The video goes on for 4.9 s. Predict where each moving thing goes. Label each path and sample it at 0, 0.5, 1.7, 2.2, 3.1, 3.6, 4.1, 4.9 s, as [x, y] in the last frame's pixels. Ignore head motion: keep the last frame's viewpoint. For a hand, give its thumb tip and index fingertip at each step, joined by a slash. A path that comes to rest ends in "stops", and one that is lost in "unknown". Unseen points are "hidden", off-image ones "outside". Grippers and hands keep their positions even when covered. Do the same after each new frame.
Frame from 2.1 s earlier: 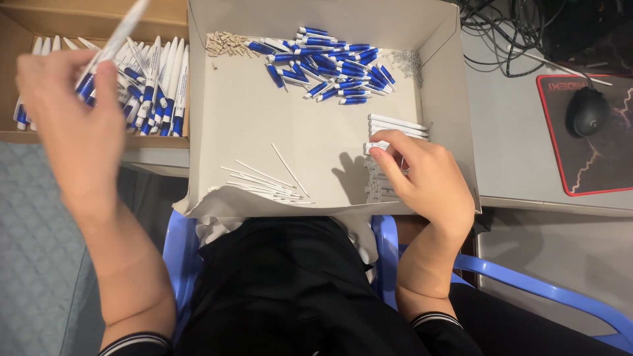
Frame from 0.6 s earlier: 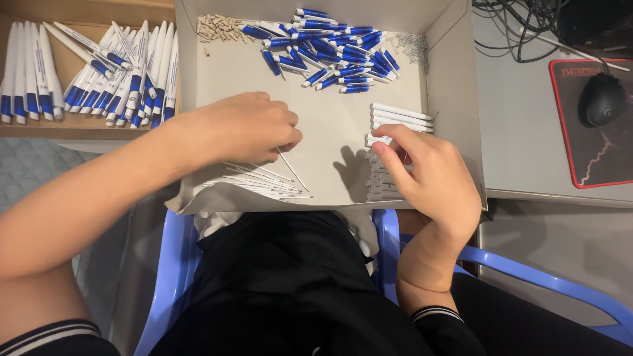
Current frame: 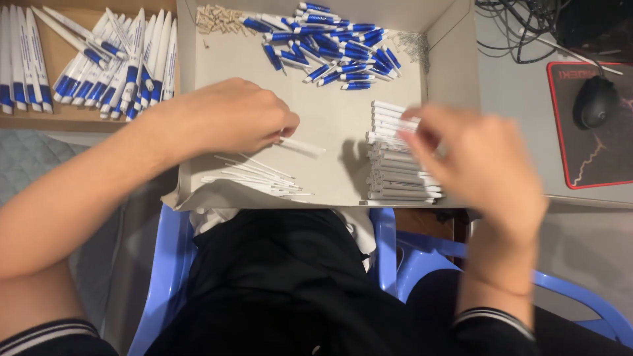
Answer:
thin white ink refill: [295, 145] [288, 112] [302, 117] [303, 117] [300, 122] [303, 121] [304, 121] [305, 91]
small metal spring: hidden hidden [316, 91] [312, 95] [311, 113] [314, 114] [316, 115] [331, 85]
left hand: [274, 129]/[263, 137] [282, 127]/[277, 130] [292, 129]/[288, 129] [290, 130]/[287, 131] [288, 132]/[281, 129] [291, 134]/[284, 134] [291, 130]/[281, 133] [290, 91]/[267, 103]
right hand: [404, 135]/[407, 119] [407, 39]/[414, 38] [320, 89]/[324, 96] [315, 98]/[315, 99] [314, 121]/[305, 119] [318, 118]/[309, 120] [383, 89]/[391, 99] [390, 102]/[391, 91]

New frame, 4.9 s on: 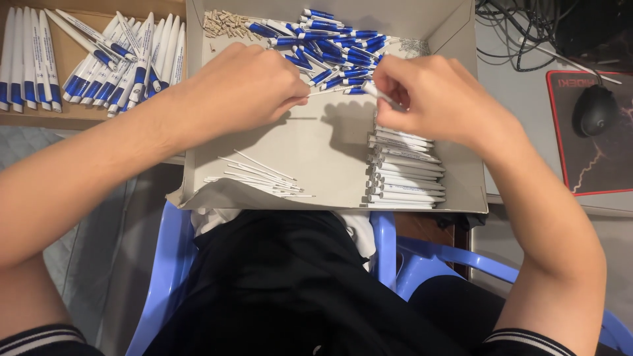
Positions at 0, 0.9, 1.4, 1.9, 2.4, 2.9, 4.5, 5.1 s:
white pen barrel: [377, 92] [345, 106] [342, 126] [346, 126] [348, 126] [346, 125] stops
left hand: [294, 95]/[272, 106] [322, 103]/[336, 87] unknown
right hand: [392, 107]/[393, 97] [351, 119]/[343, 105] [347, 128]/[340, 117] [351, 128]/[341, 116] [353, 125]/[341, 116] [353, 124]/[341, 117] [349, 126]/[343, 124] [347, 127]/[340, 125]

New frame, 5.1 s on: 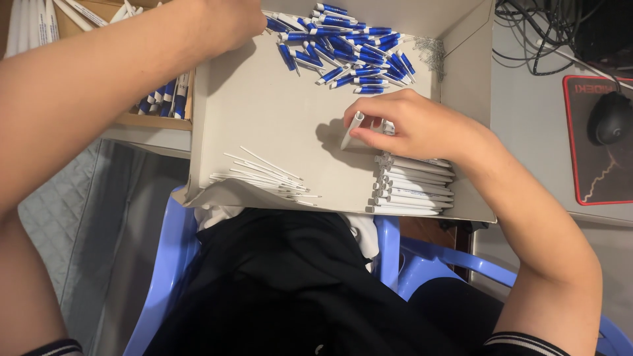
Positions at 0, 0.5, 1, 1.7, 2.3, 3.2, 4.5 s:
right hand: [356, 132]/[348, 129] [353, 135]/[346, 137] [354, 140]/[349, 139] [356, 140]/[349, 139] [353, 142]/[344, 142] [351, 145]/[341, 143] [352, 144]/[348, 147]

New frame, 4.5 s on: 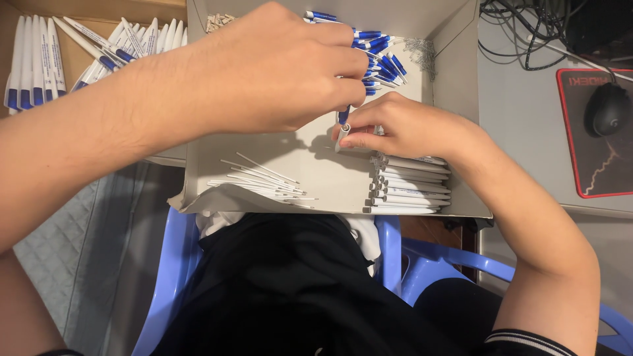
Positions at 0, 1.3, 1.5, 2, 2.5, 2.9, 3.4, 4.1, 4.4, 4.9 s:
white pen barrel: [342, 137] [366, 121] [361, 145] [355, 179] [350, 154] stops
blue and white pen top: [343, 116] [321, 125] [316, 145] [319, 173] [307, 161] [299, 153] hidden hidden hidden hidden
left hand: [319, 83]/[316, 99] [312, 146]/[327, 124] [317, 164]/[332, 145] [329, 179]/[331, 161] [305, 157]/[309, 150] [307, 163]/[312, 149] [308, 152]/[308, 152] [311, 159]/[310, 149] stops
right hand: [344, 145]/[342, 148] [359, 125]/[364, 129] [359, 146]/[363, 149] [346, 178]/[345, 166] [396, 157]/[387, 157] [394, 150]/[382, 147] [388, 152]/[383, 150] [394, 152]/[387, 151] [397, 152]/[386, 152] [399, 149]/[390, 167]

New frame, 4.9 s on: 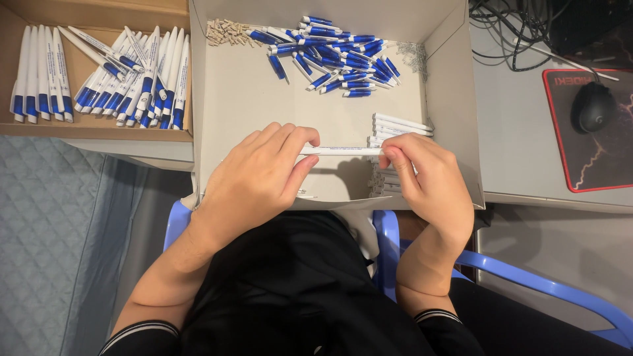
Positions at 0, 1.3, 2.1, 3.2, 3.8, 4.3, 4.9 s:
left hand: [312, 157]/[311, 147] [312, 157]/[309, 154] [315, 161]/[311, 150] [316, 159]/[310, 153] [315, 158]/[309, 157] [310, 154]/[304, 161] [315, 164]/[311, 156]
right hand: [394, 146]/[386, 163] [387, 152]/[381, 169] [379, 157]/[376, 157] [377, 160]/[378, 154] [384, 155]/[379, 170] [375, 161]/[377, 158] [386, 155]/[380, 175]

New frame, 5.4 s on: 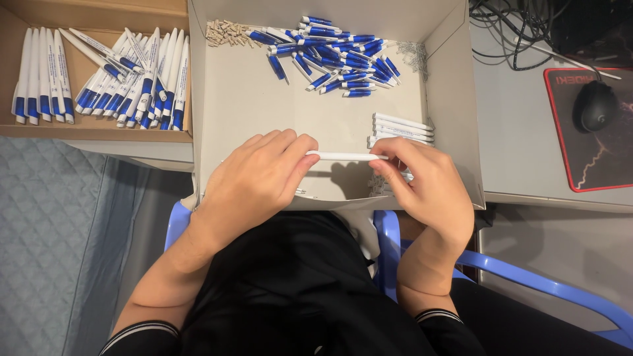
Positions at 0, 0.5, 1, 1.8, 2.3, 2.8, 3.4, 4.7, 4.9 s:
white pen barrel: [346, 156] [344, 159] [346, 154] [344, 159] [345, 160] [341, 154] [308, 146] [94, 14] [92, 30]
blue and white pen top: hidden hidden hidden hidden hidden [290, 147] [233, 139] [50, 58] [29, 48]
left hand: [312, 157]/[305, 160] [315, 169]/[310, 155] [311, 156]/[303, 163] [313, 165]/[311, 156] [313, 160]/[306, 158] [303, 154]/[313, 136] [273, 150]/[255, 121] outside/[39, 28] [57, 42]/[42, 48]
right hand: [377, 160]/[376, 159] [385, 156]/[382, 176] [377, 160]/[376, 153] [383, 158]/[374, 163] [373, 164]/[372, 165] [373, 165]/[376, 169] [372, 165]/[368, 166] stops

